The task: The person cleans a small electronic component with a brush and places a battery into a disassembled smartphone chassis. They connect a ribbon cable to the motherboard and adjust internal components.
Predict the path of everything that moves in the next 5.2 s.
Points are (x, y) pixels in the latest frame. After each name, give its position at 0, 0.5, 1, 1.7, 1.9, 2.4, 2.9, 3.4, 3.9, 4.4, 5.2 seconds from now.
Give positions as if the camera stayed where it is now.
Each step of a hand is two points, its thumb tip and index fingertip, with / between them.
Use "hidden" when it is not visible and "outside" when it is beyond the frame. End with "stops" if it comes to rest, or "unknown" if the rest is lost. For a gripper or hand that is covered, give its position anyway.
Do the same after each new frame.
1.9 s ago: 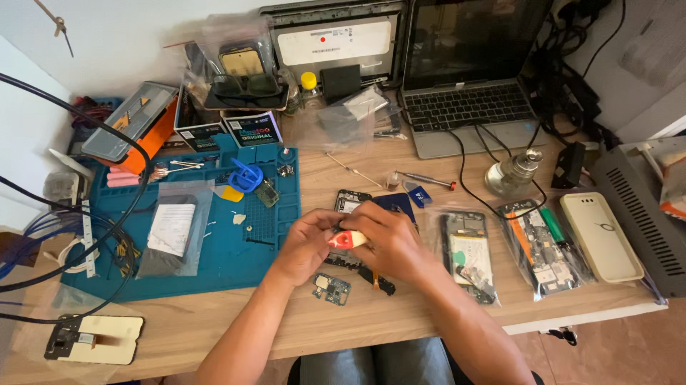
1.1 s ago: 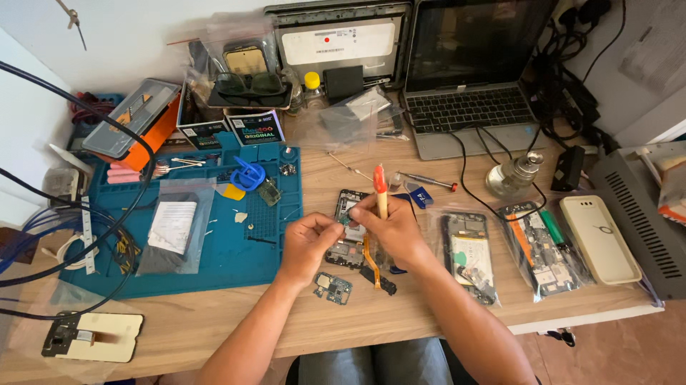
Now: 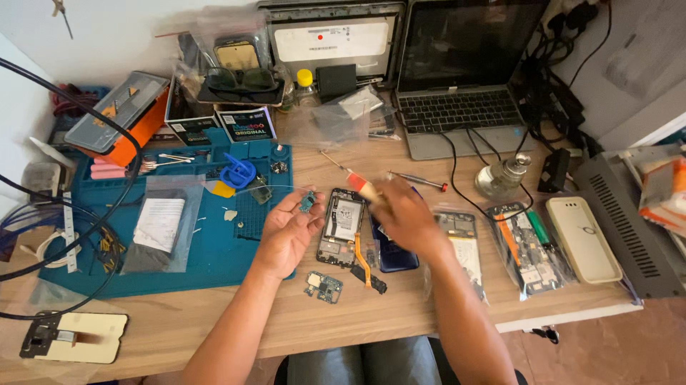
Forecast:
wooden paintbrush with red tip: (370, 192) (358, 221) stops
small blue circuit board with thin wire: (308, 201) (313, 205) (323, 213) (332, 220) (333, 220) (331, 221) (335, 223) (334, 223) (333, 222) (332, 221) (329, 217)
small clear bottle: (385, 180) (385, 180) (389, 180) (351, 199) (344, 201) (332, 207) (340, 204) (349, 198) (347, 204) (349, 205) (379, 175)
left hand: (305, 215)/(312, 188) (311, 219)/(315, 190) (324, 229)/(329, 196) (334, 239)/(336, 204) (335, 239)/(336, 205) (332, 237)/(338, 205) (335, 241)/(339, 208) (336, 242)/(338, 207) (335, 241)/(339, 207) (333, 240)/(338, 206) (329, 235)/(334, 200)
right hand: (373, 209)/(373, 195) (365, 224)/(362, 211) (388, 186)/(391, 171) (358, 206)/(350, 206) (352, 202)/(345, 205) (343, 209)/(333, 213) (356, 200)/(337, 206) (359, 197)/(346, 202) (353, 200)/(342, 207) (355, 204)/(342, 211) (393, 178)/(398, 158)

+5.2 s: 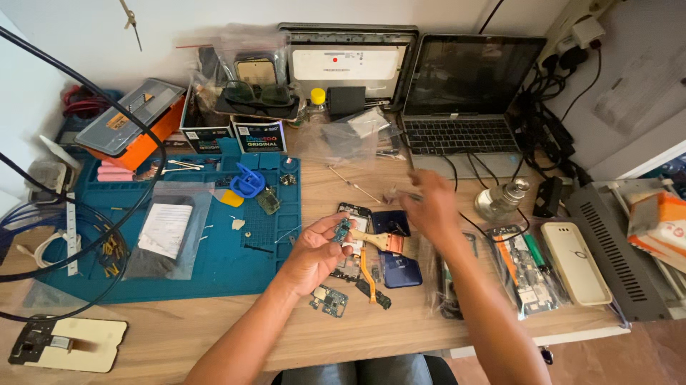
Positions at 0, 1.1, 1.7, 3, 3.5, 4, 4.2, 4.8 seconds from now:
wooden paintbrush with red tip: (381, 241) (387, 222) (396, 239) (397, 231) (397, 236) (399, 223) (400, 226) (401, 236)
left hand: (343, 248)/(347, 215) (350, 260)/(351, 221) (353, 263)/(353, 226) stops
right hand: (402, 196)/(408, 178) (380, 227)/(385, 215) (387, 249)/(387, 238) (382, 244)/(378, 236) (377, 250)/(375, 234) (381, 234)/(381, 221) (379, 239)/(378, 228) (384, 249)/(377, 230)

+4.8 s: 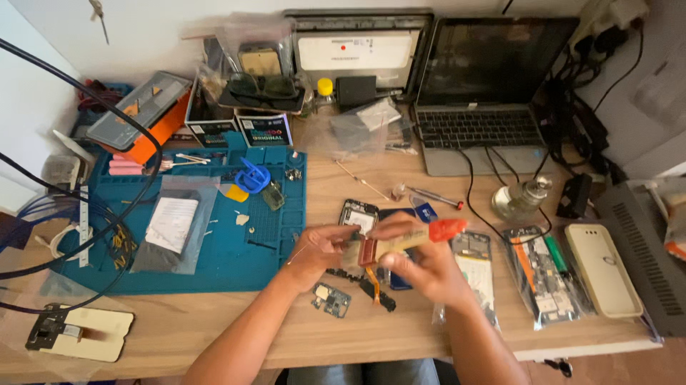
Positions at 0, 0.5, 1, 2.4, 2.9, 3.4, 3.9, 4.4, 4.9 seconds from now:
wooden paintbrush with red tip: (399, 243) (402, 238) (401, 229) (403, 225) (408, 224) (409, 228) (405, 241) (408, 254) (407, 249)
left hand: (357, 262)/(357, 226) (356, 269)/(359, 230) (361, 270)/(361, 229) (363, 268)/(360, 226) (364, 268)/(360, 227) (363, 269)/(360, 228) (361, 269)/(360, 228) (356, 272)/(359, 233) (359, 281)/(361, 244)
right hand: (381, 255)/(375, 234) (384, 251)/(389, 255) (384, 243)/(388, 236) (384, 235)/(389, 224) (389, 232)/(393, 217) (382, 238)/(387, 232) (386, 253)/(382, 237) (389, 264)/(380, 245) (389, 258)/(378, 236)

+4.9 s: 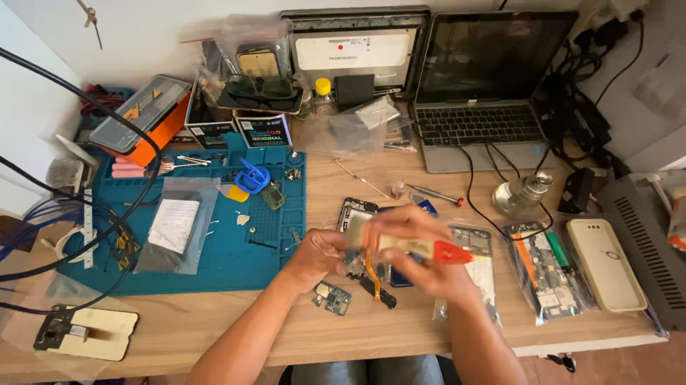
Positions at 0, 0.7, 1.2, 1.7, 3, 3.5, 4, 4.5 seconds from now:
wooden paintbrush with red tip: (401, 244) (412, 233) (405, 230) (405, 238) (408, 230) (409, 238) (405, 239) (403, 234)
left hand: (357, 277)/(358, 241) (355, 266)/(356, 226) (356, 266)/(354, 223) (359, 264)/(356, 224) stops
right hand: (383, 253)/(372, 232) (389, 245)/(388, 216) (385, 243)/(385, 231) (384, 252)/(375, 226) (387, 241)/(388, 215) (384, 248)/(379, 224) stops

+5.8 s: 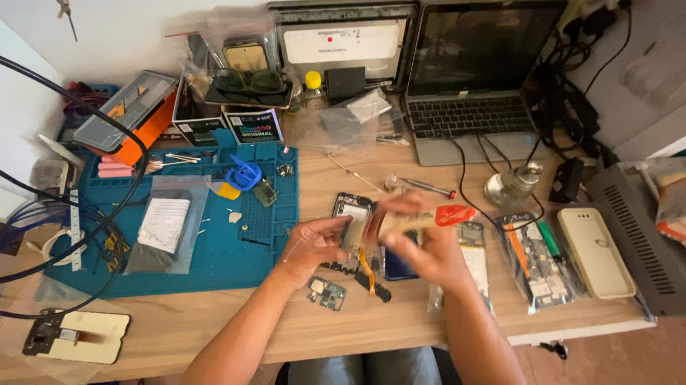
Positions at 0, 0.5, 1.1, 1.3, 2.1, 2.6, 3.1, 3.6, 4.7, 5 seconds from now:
wooden paintbrush with red tip: (405, 221) (406, 226) (404, 216) (398, 220) (406, 220) (399, 227) (398, 230) (400, 226) (405, 249) (399, 251)
left hand: (352, 260)/(350, 219) (352, 258)/(348, 216) (353, 260)/(350, 218) (352, 261)/(349, 218) (352, 259)/(349, 216) (349, 259)/(349, 219) (354, 265)/(351, 217) (352, 265)/(350, 222) (342, 258)/(345, 228) (348, 264)/(352, 237)
right hand: (382, 234)/(380, 224) (381, 241)/(375, 214) (381, 228)/(385, 198) (374, 234)/(378, 206) (385, 229)/(385, 218) (378, 240)/(376, 228) (373, 245)/(371, 216) (377, 234)/(373, 219) (381, 261)/(368, 237) (379, 261)/(368, 245)

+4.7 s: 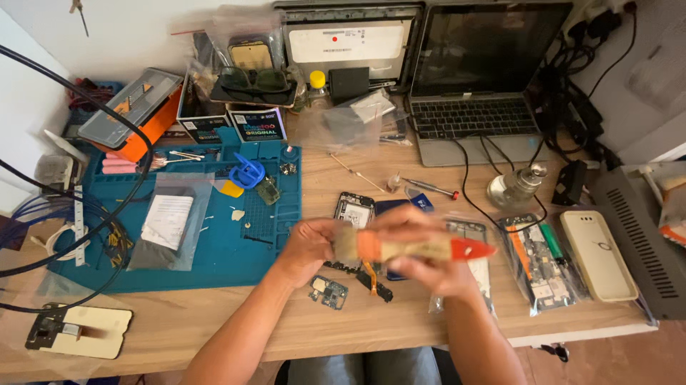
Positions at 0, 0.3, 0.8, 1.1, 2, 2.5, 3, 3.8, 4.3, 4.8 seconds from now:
wooden paintbrush with red tip: (407, 247) (402, 249) (402, 256) (404, 249) (403, 249) (405, 235) (409, 225) (413, 224) (408, 231) (407, 234)
left hand: (343, 256)/(346, 226) (350, 263)/(354, 235) (335, 253)/(343, 226) (337, 251)/(342, 219) (338, 260)/(346, 223) (344, 263)/(349, 221) (355, 265)/(353, 216) (349, 258)/(347, 217) stops
right hand: (383, 259)/(370, 235) (381, 259)/(370, 243) (385, 267)/(367, 252) (388, 260)/(373, 240) (389, 259)/(373, 240) (382, 239)/(376, 223) (384, 232)/(386, 217) (390, 230)/(390, 214) (388, 240)/(384, 222) (384, 245)/(382, 228)

